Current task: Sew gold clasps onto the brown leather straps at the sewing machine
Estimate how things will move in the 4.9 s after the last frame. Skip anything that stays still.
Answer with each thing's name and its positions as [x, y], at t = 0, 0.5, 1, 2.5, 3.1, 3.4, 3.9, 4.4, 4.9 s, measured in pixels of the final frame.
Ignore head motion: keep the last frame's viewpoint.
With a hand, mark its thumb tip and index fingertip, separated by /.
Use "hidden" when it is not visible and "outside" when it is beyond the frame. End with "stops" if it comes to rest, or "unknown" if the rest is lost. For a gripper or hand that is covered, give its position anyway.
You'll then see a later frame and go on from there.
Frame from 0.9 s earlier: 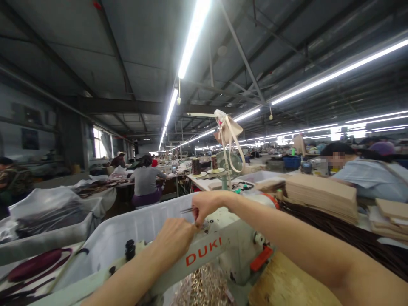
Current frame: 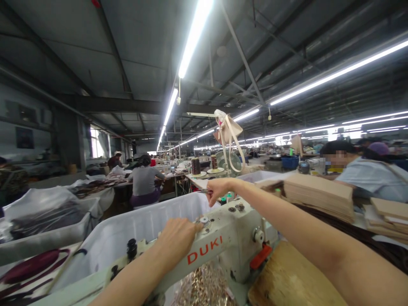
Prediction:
thread snips: [204, 192] [199, 200] [199, 211] [203, 208] [215, 213] [222, 216] [237, 222] outside hidden
left hand: [189, 231]/[200, 231] [189, 230]/[200, 231] [189, 231]/[200, 231] [189, 226]/[192, 226] [196, 225]/[191, 233] [195, 225]/[191, 234] [200, 218]/[199, 223] outside unknown
right hand: [210, 209]/[211, 204] [206, 212]/[209, 212] [207, 223]/[209, 220] [210, 218]/[200, 216] [214, 222]/[218, 220] [212, 228]/[216, 226] [227, 231]/[232, 225] outside unknown

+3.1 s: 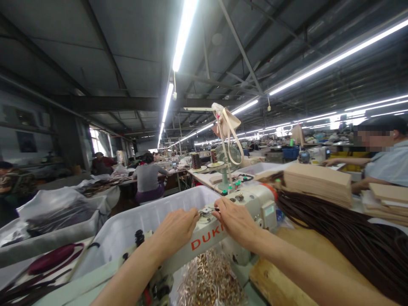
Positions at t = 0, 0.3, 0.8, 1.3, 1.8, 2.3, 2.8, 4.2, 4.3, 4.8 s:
thread snips: [215, 204] [221, 206] [235, 211] outside outside outside outside outside outside outside
left hand: [197, 216]/[193, 223] [197, 216]/[193, 224] [200, 209]/[200, 214] outside unknown
right hand: [214, 212]/[218, 210] [212, 218]/[216, 216] [226, 219]/[231, 214] outside outside unknown

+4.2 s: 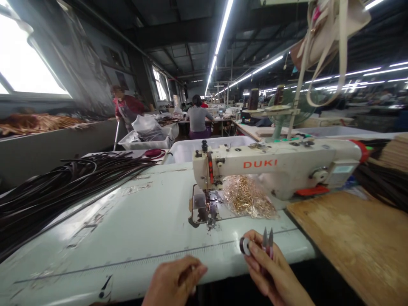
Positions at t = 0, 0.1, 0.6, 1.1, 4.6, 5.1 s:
thread snips: [268, 243] [274, 244] [244, 245] [236, 272] [244, 228] [241, 224]
bobbin wound with dark thread: [245, 246] [248, 244] [223, 250] [209, 269] hidden hidden
metal bobbin case: hidden [211, 223] [213, 247] [203, 270] hidden hidden
right hand: [250, 242]/[244, 247] [255, 241]/[252, 248] [231, 245]/[230, 253] [215, 272]/[223, 287] [246, 231]/[244, 230] [246, 228]/[247, 228]

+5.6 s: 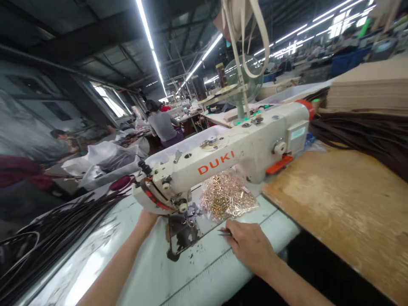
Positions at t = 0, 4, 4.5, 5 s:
brown leather strap with clasp: hidden [169, 222] [167, 222] [155, 231]

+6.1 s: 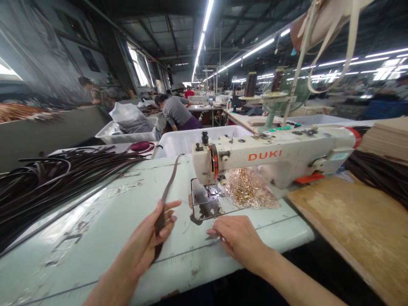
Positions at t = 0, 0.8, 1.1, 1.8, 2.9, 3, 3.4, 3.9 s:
thread snips: [214, 236] [226, 257] [225, 252] hidden [219, 197] [218, 198] [224, 192] [219, 193]
brown leather strap with clasp: [161, 217] [215, 220] [214, 214] [218, 222] [218, 230] stops
left hand: [168, 202]/[179, 204] [193, 190]/[195, 183] [183, 177]/[184, 177] [178, 184]/[178, 179] [211, 213]/[206, 204] [211, 212]/[207, 203] [211, 210]/[212, 199] [210, 209]/[213, 198]
right hand: [210, 238]/[213, 239] [225, 244]/[218, 241] [231, 243]/[218, 233] [236, 254]/[225, 250] [215, 205]/[217, 203] [213, 204]/[216, 205] [217, 200]/[221, 203] [215, 201]/[220, 204]

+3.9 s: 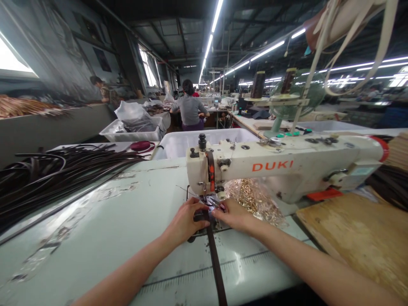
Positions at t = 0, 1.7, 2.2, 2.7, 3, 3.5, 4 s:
thread snips: [217, 205] [212, 210] [229, 213] hidden hidden hidden hidden
brown leather strap with clasp: [214, 253] [214, 260] [215, 259] [214, 260] [214, 260] [215, 259] [211, 241]
right hand: [212, 214]/[217, 217] [207, 217]/[211, 214] [223, 215]/[228, 219] [219, 215]/[222, 212] [217, 218]/[219, 213] [218, 214]/[220, 211] [222, 232]/[208, 221]

